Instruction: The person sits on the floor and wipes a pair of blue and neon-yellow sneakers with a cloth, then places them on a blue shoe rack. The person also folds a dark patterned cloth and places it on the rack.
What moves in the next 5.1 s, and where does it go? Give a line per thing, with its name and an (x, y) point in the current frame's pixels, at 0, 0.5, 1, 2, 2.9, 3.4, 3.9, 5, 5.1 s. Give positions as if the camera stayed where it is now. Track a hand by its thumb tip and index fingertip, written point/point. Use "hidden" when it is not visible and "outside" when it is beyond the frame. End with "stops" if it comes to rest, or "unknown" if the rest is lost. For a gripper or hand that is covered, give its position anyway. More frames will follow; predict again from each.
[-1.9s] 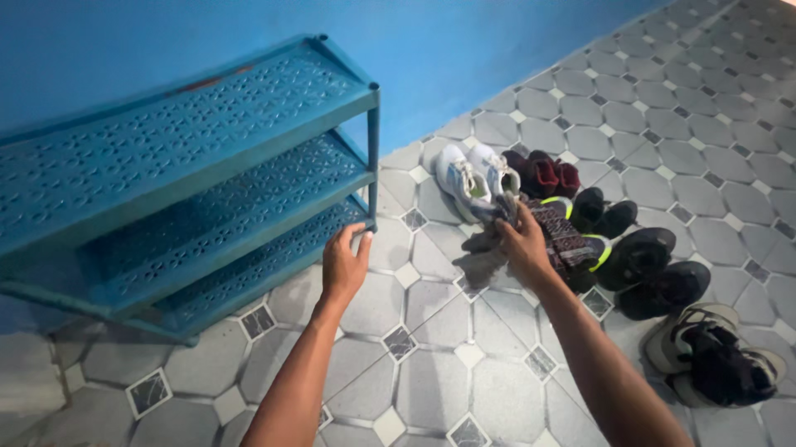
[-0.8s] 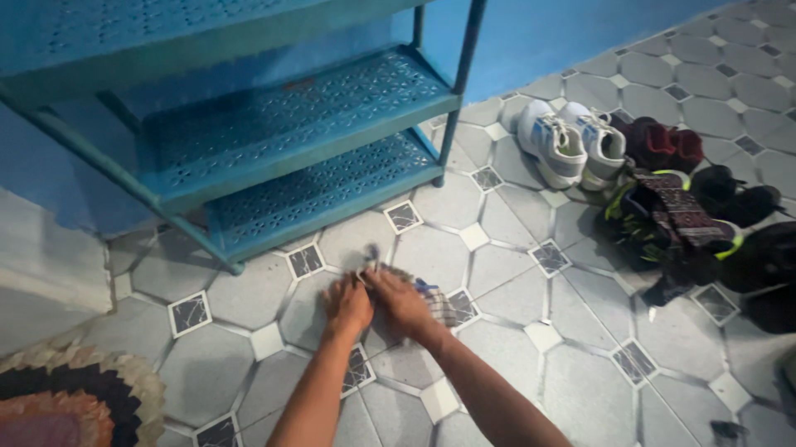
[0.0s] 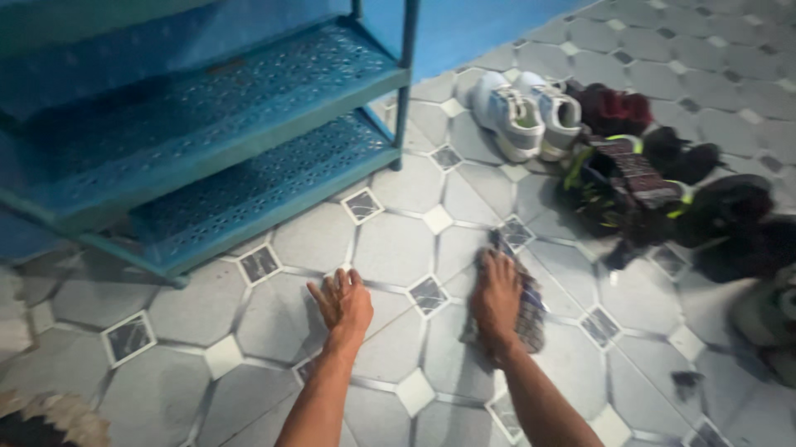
grey striped cloth: (512, 302) (596, 361) (433, 259) (646, 375) (635, 388) (682, 388) (600, 352) (532, 255) (530, 251)
left hand: (363, 293)/(350, 272) (406, 289)/(398, 256) (379, 261)/(376, 241) (404, 271)/(387, 244) (446, 310)/(440, 276) (478, 299)/(484, 264) (569, 331)/(548, 287) (458, 200)/(449, 216) (448, 196)/(447, 217)
right hand: (485, 278)/(487, 256) (589, 331)/(602, 293) (387, 257)/(390, 223) (637, 323)/(654, 294) (614, 321)/(601, 315) (721, 347)/(726, 342) (663, 325)/(632, 316) (634, 264)/(640, 266) (635, 260)/(639, 257)

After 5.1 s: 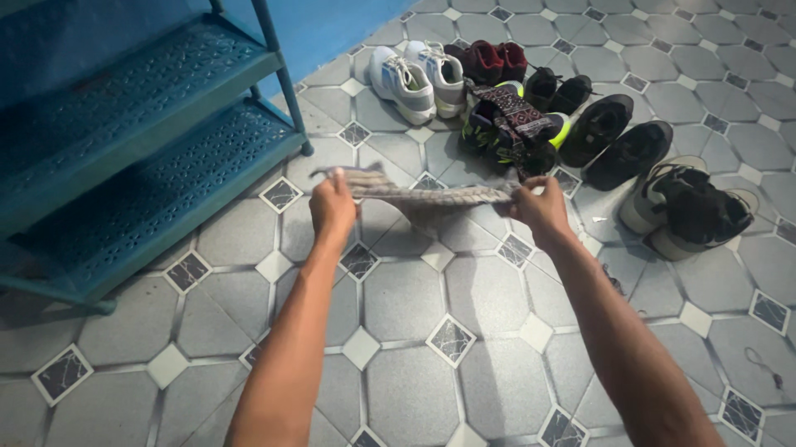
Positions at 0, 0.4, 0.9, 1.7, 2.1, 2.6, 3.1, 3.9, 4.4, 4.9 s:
grey striped cloth: (430, 202) (395, 156) (404, 246) (419, 247) (419, 247) (406, 246) (402, 203) (436, 254) (430, 264) (446, 239)
left hand: (340, 170)/(348, 191) (298, 128)/(299, 111) (311, 286)/(277, 254) (344, 207)/(315, 189) (400, 270)/(384, 244) (387, 254)/(391, 240) (370, 171)/(385, 165) (417, 242)/(426, 225) (436, 230)/(429, 212) (413, 216)/(402, 203)
right hand: (519, 187)/(524, 185) (518, 148)/(519, 130) (479, 289)/(477, 278) (507, 238)/(508, 230) (449, 252)/(454, 225) (423, 227)/(423, 238) (431, 197)/(431, 172) (448, 227)/(465, 227) (433, 259)/(434, 238) (455, 230)/(452, 237)

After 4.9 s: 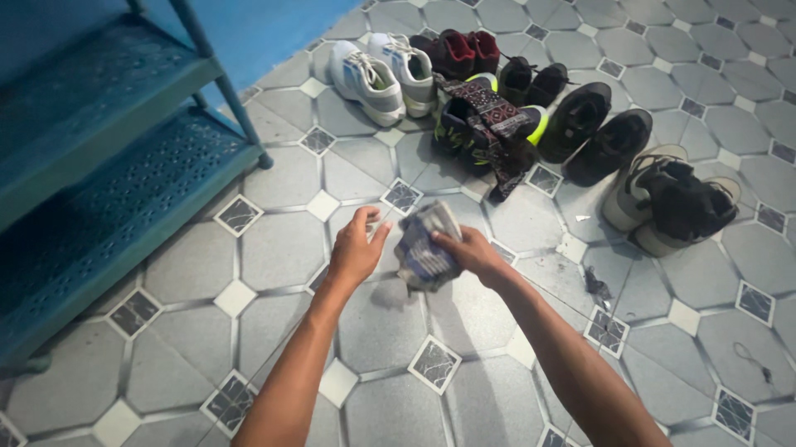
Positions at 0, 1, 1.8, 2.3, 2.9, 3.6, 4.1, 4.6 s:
grey striped cloth: (427, 246) (460, 247) stops
dark patterned cloth: (495, 120) (490, 104) (501, 103) (483, 112) (387, 182) stops
blue and neon-yellow sneaker: (514, 134) (514, 134) (514, 134) (514, 134) (514, 134) (514, 122) (512, 129) (484, 103)
blue and neon-yellow sneaker: (460, 117) (460, 117) (460, 117) (460, 117) (460, 117) (462, 105) (464, 115) (428, 103)
left hand: (389, 225)/(376, 210) (404, 269)/(393, 228) (402, 270)/(394, 228) (394, 260)/(378, 232) (380, 303)/(349, 245) (383, 308)/(353, 248) (377, 276)/(362, 228) (380, 248)/(369, 225)
right hand: (436, 236)/(432, 242) (505, 142)/(506, 127) (542, 119)/(542, 103) (523, 111)/(528, 92) (418, 183)/(411, 174) (447, 144)/(467, 125) (458, 160)/(472, 150) (431, 166)/(442, 154)

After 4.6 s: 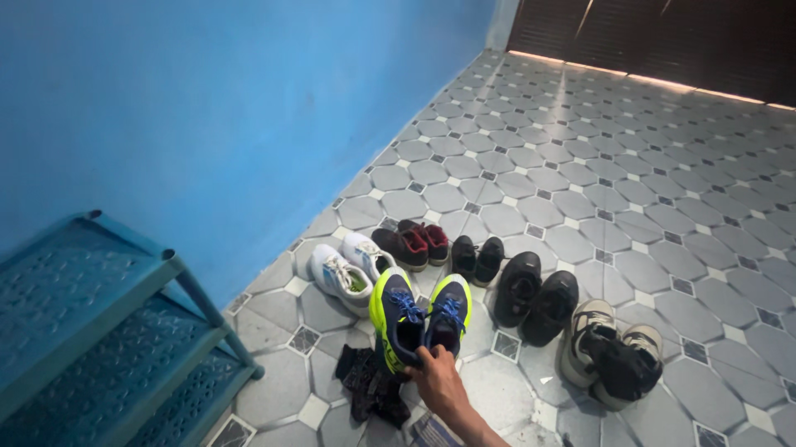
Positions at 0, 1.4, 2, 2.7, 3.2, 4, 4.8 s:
grey striped cloth: (435, 433) (435, 433) (435, 433) outside outside (377, 445) outside
blue and neon-yellow sneaker: (446, 317) outside outside outside outside (330, 444) (301, 375)
blue and neon-yellow sneaker: (398, 319) outside outside outside stops
left hand: outside/(356, 430) outside outside outside outside outside outside/(296, 426)
right hand: (409, 371)/(418, 357) outside outside outside outside (379, 445)/(370, 413) outside/(295, 427)

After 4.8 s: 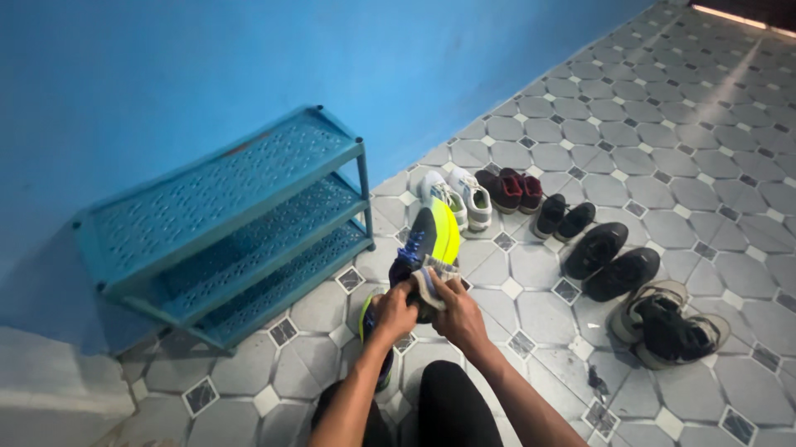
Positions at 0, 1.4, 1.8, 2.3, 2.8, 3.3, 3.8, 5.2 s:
grey striped cloth: (433, 286) (442, 213) (463, 230) (454, 275) (453, 292) (485, 266) (514, 256) (508, 270)
blue and neon-yellow sneaker: (427, 252) (439, 208) (448, 237) (456, 246) (457, 252) (452, 260) (454, 271) (447, 282)
left hand: (414, 301)/(416, 280) (431, 253)/(427, 242) (434, 279)/(435, 269) (438, 290)/(437, 283) (430, 303)/(440, 289) (431, 308)/(437, 301) (421, 319)/(434, 311) (418, 323)/(429, 313)
right hand: (438, 307)/(430, 270) (448, 236)/(443, 209) (469, 254)/(468, 221) (461, 293)/(455, 259) (454, 308)/(450, 272) (478, 278)/(481, 248) (509, 263)/(517, 230) (502, 272)/(503, 247)

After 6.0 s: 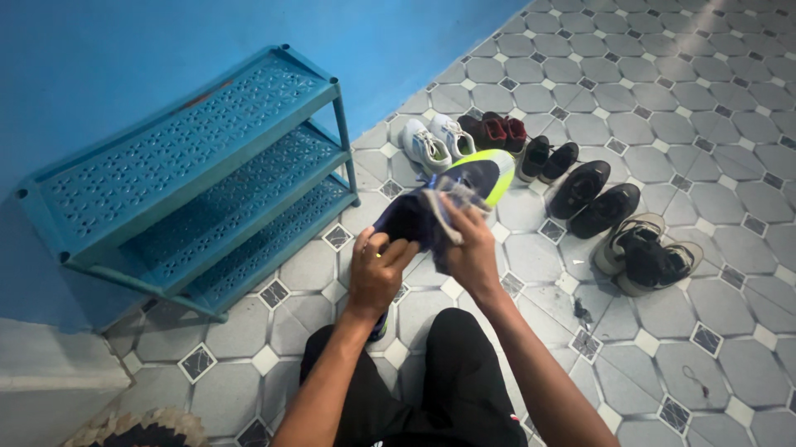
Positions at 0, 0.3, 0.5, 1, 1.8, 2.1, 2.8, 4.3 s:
grey striped cloth: (450, 211) (469, 176) (488, 175) (469, 174) (479, 165) (430, 217) (423, 238) (414, 223)
blue and neon-yellow sneaker: (448, 199) (420, 208) (423, 212) (423, 202) (422, 201) (424, 175) (405, 179) (419, 180)
left hand: (406, 256)/(415, 244) (390, 262)/(402, 248) (390, 263)/(400, 251) (401, 257)/(406, 244) (405, 248)/(404, 235) (394, 231)/(396, 216) (398, 228)/(396, 221) (396, 253)/(400, 236)
right hand: (446, 233)/(445, 197) (461, 197)/(465, 164) (489, 187)/(489, 153) (464, 191)/(468, 161) (484, 179)/(484, 139) (431, 244)/(421, 203) (419, 265)/(411, 223) (414, 246)/(402, 211)

